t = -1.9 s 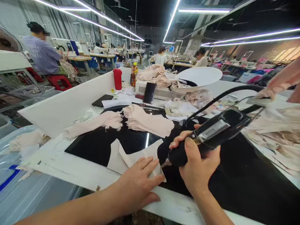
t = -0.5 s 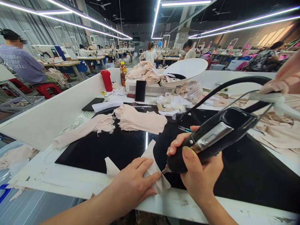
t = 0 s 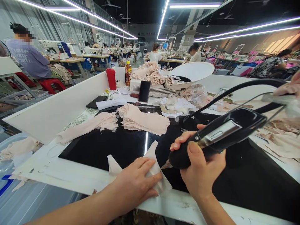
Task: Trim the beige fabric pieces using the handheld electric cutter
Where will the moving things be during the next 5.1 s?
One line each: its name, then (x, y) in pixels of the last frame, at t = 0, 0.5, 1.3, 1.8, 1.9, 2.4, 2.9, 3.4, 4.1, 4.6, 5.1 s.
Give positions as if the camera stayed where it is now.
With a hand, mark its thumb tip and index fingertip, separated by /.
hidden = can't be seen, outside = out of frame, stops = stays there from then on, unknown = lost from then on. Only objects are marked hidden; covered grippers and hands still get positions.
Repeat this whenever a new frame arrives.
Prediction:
black handheld electric cutter: (216, 136) (208, 132) (217, 140) (219, 139) (218, 138) (217, 138) (215, 136) (207, 131) (201, 130) (201, 129) (192, 124)
beige fabric piece: (144, 169) (144, 169) (151, 187) (152, 186) (152, 186) (150, 186) (151, 187) (152, 188) (149, 186) stops
left hand: (158, 194)/(162, 175) (160, 195)/(161, 175) (157, 171)/(161, 169) (153, 172)/(157, 168) (153, 174)/(156, 169) (151, 176)/(156, 168) (153, 186)/(159, 171) (155, 188)/(160, 171) (155, 165)/(157, 163) (149, 167)/(155, 164) (151, 169)/(155, 164)
right hand: (186, 138)/(199, 128) (182, 134)/(195, 126) (184, 143)/(197, 130) (182, 142)/(196, 132) (183, 142)/(196, 132) (184, 143)/(197, 130) (184, 141)/(198, 130) (180, 134)/(193, 126) (172, 134)/(185, 131) (174, 135)/(186, 130) (173, 128)/(185, 125)

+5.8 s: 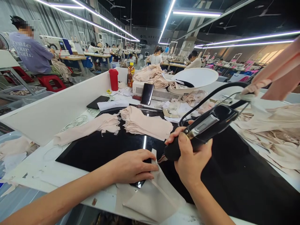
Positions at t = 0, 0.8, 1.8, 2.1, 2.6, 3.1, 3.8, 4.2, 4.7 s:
black handheld electric cutter: (202, 131) (220, 124) (240, 128) stops
beige fabric piece: (150, 196) (157, 188) (189, 205) (159, 184) (145, 125) (146, 124) (148, 124) stops
beige fabric piece: (88, 128) (88, 128) (88, 128) (88, 128) (88, 128) (88, 128) (88, 128) (93, 128) (121, 159)
left hand: (154, 179)/(158, 172) (148, 159)/(156, 158) (138, 140)/(133, 135) (135, 136)/(141, 143) (131, 107)/(133, 104) (129, 110)/(127, 108) (104, 116)/(103, 113) (105, 118)/(105, 122) (128, 143)/(129, 147)
right hand: (178, 131)/(188, 129) (182, 126)/(189, 121) (160, 159)/(148, 153) (143, 152)/(140, 150) (151, 125)/(152, 123) (161, 126)/(161, 120) (151, 138)/(148, 138) (131, 151)/(131, 149) (135, 152)/(135, 143)

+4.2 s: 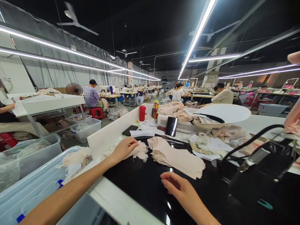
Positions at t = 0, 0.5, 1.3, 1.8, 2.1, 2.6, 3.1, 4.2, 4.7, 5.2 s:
black handheld electric cutter: (262, 172) (262, 172) (262, 172) (262, 172) (262, 172) (262, 172) (262, 172) (254, 162) (238, 156) (232, 159)
beige fabric piece: (133, 150) (156, 178) (168, 196) (167, 204) (184, 213) (191, 223) (200, 214) (184, 213) (186, 220) (182, 217)
left hand: (137, 143)/(137, 147) (158, 169)/(157, 176) (171, 190)/(168, 188) (175, 192)/(171, 178) (176, 190)/(172, 181) (168, 179)/(164, 168) (178, 181)/(180, 173) (186, 219)/outside (202, 223)/(206, 217) (202, 223)/(205, 220)
right hand: (161, 180)/(159, 179) (166, 179)/(164, 172) (181, 195)/(179, 174) (189, 202)/(193, 176) outside outside (190, 214)/(189, 198) (211, 160)/(229, 152) (213, 155)/(227, 157) (212, 160)/(222, 157)

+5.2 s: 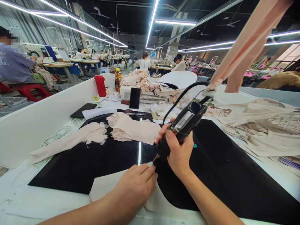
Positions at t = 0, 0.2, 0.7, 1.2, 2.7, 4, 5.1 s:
black handheld electric cutter: (181, 128) (182, 127) (181, 127) (181, 127) (177, 128) (210, 148) (202, 144)
beige fabric piece: (136, 193) (136, 192) (136, 193) (136, 192) (136, 194) (112, 175) (111, 174)
left hand: (155, 180)/(157, 175) (154, 181)/(156, 175) (157, 182)/(156, 175) (157, 183)/(156, 175) (157, 182)/(156, 174) (152, 201)/(154, 181) (148, 199)/(153, 180)
right hand: (164, 129)/(173, 123) (165, 130)/(172, 123) (163, 130)/(172, 123) (164, 130)/(171, 125) (161, 131)/(168, 128) (176, 148)/(183, 136) (171, 146)/(178, 135)

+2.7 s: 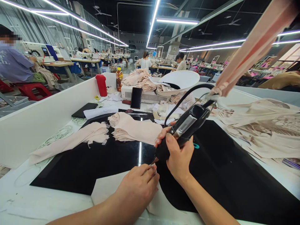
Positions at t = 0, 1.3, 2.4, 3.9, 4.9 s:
black handheld electric cutter: (183, 130) (204, 145) (198, 143) (204, 147) (208, 150)
beige fabric piece: (138, 195) (113, 176) (113, 174) stops
left hand: (159, 183)/(158, 175) (154, 203)/(157, 183) (151, 200)/(155, 181) (151, 197)/(155, 183) (144, 177)/(149, 178)
right hand: (165, 132)/(172, 129) (181, 149)/(188, 138) (176, 147)/(182, 136) (178, 149)/(186, 138) (183, 155)/(188, 141)

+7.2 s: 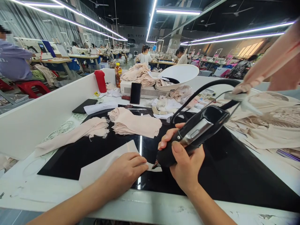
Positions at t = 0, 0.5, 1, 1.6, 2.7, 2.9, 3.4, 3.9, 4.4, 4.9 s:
black handheld electric cutter: (193, 135) (198, 136) (196, 136) (194, 119) (179, 121) (176, 120) (177, 119) (174, 119) (171, 123) (170, 127)
beige fabric piece: (113, 162) (114, 163) (113, 162) (135, 167) (128, 176) (128, 176) (126, 176) (126, 176) stops
left hand: (142, 169)/(150, 168) (143, 168)/(150, 169) (146, 171)/(149, 168) (136, 170)/(140, 174) (146, 171)/(152, 151) (146, 170)/(151, 154) (144, 171)/(150, 153) (145, 172)/(148, 155) (143, 171)/(146, 155) (142, 171)/(148, 153)
right hand: (171, 139)/(179, 128) (173, 139)/(181, 130) (174, 140)/(182, 130) (178, 119)/(184, 118) (162, 124)/(168, 121) (160, 123)/(166, 122) (162, 121)/(168, 118) (159, 122)/(165, 119) (157, 126)/(163, 124) (156, 131)/(161, 128)

